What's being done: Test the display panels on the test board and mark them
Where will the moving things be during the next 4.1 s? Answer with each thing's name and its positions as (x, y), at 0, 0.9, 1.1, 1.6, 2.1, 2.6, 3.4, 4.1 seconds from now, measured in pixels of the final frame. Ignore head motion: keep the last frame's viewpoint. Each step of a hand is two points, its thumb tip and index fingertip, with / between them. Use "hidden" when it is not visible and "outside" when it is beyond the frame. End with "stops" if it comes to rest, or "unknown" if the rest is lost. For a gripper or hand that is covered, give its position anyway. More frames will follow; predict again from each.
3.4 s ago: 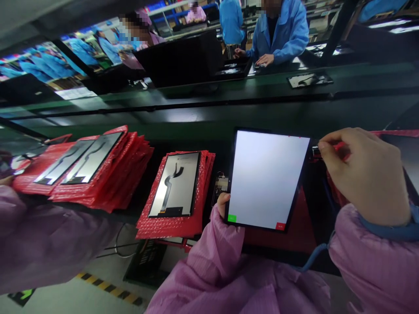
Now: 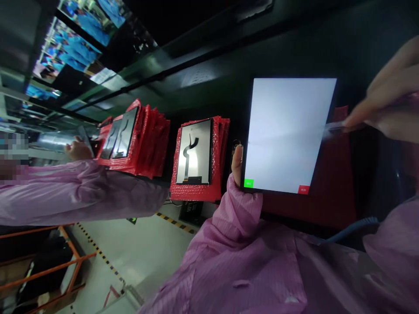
display panel with black ribbon cable: (287, 135) hidden hidden (286, 140) (283, 142) (312, 152) (305, 165) (333, 160)

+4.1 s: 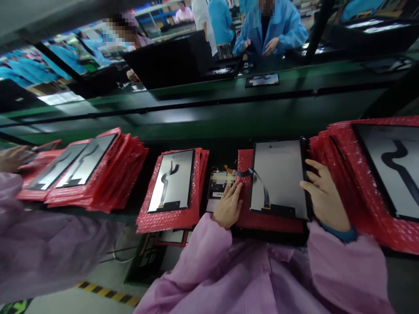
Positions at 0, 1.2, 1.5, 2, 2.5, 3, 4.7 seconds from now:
display panel with black ribbon cable: (279, 179) (264, 181) (264, 181) (264, 181) (264, 181) (269, 182) (173, 182)
red bubble wrap sleeve: (268, 205) (268, 205) (268, 205) (268, 205) (268, 205) (266, 186) (173, 188)
small metal stamp: (298, 144) (298, 144) (298, 144) (298, 144) (300, 144) (309, 143) (296, 145)
left hand: (239, 199)/(242, 182) (241, 172)/(241, 178) (242, 173)/(242, 179) (232, 164)/(236, 168) (259, 209)/(265, 191) (258, 211)/(241, 177) unknown
right hand: (299, 180)/(304, 161) (245, 175)/(243, 179) (245, 176)/(247, 180) (247, 168)/(248, 176) (280, 151)/(277, 149) (301, 142)/(300, 144) (289, 153)/(300, 136)

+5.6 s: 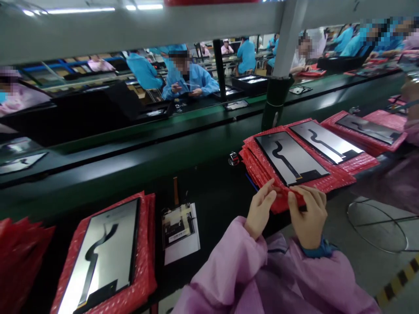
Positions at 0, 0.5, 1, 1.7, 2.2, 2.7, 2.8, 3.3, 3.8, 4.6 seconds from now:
display panel with black ribbon cable: (289, 157) (289, 157) (277, 177) (227, 200) stops
red bubble wrap sleeve: (288, 166) (289, 166) (277, 182) (229, 207) stops
blue marker pen: hidden hidden hidden (249, 182) (252, 218) (279, 210) (256, 215) (240, 217) (319, 212) (329, 161)
blue pen cap: hidden hidden hidden hidden (236, 235) (217, 241) (212, 243) (214, 244) (212, 248) (212, 249)
left hand: (278, 190)/(276, 180) (280, 186)/(282, 186) (261, 193)/(258, 195) (217, 226)/(209, 217) (238, 250)/(234, 233) unknown
right hand: (290, 193)/(290, 188) (290, 197)/(293, 191) (264, 221)/(256, 218) (251, 199)/(250, 187) (238, 223)/(243, 226) (270, 212)/(265, 212) (242, 212)/(245, 212) (228, 215)/(236, 224) (297, 188)/(309, 191) (303, 160)/(311, 167)

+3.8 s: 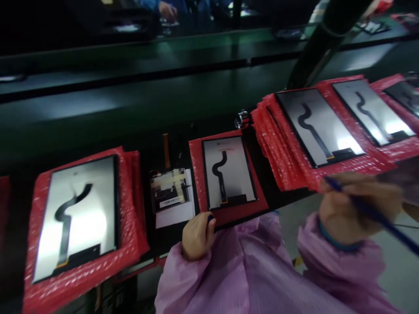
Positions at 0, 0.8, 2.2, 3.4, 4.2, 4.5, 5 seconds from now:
blue marker pen: (373, 215) (380, 144) (261, 217) (249, 145) stops
blue pen cap: (210, 219) (210, 219) (230, 239) hidden hidden hidden hidden
orange test ribbon cable: (166, 150) (166, 150) (166, 150) (159, 141) (171, 151) (180, 154) (180, 156)
left hand: (212, 219)/(214, 218) (212, 220)/(213, 218) (244, 248)/(231, 209) (169, 149)/(158, 140) (170, 150)/(180, 155) (180, 154)/(189, 158) (181, 154)/(187, 159)
right hand: (351, 179)/(367, 184) (349, 136)/(357, 147) (236, 220)/(215, 221) (216, 182)/(218, 152) (209, 190)/(203, 163) (203, 182)/(219, 141) (207, 177)/(227, 144)

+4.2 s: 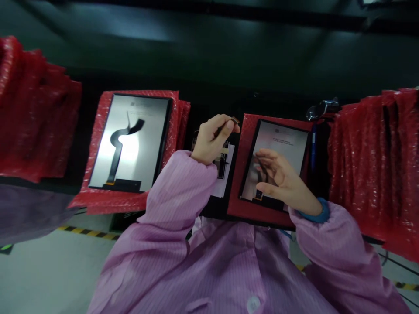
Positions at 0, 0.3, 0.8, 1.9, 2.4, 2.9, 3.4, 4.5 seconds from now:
orange test ribbon cable: (233, 121) (239, 129) (237, 130) (243, 149) (243, 150) (242, 151) (243, 151) (225, 146)
left hand: (236, 121)/(239, 130) (242, 129)/(245, 137) (240, 129)/(242, 137) (240, 153)/(237, 161) (241, 153)/(237, 161) (243, 156)/(238, 161) (243, 157)/(240, 160) (220, 179)/(225, 163)
right hand: (256, 185)/(259, 150) (254, 174)/(294, 132) (260, 170)/(303, 141) (251, 159)/(253, 165) (251, 158)/(252, 166) (249, 160)/(250, 166) (246, 162)/(245, 163) (293, 203)/(295, 190)

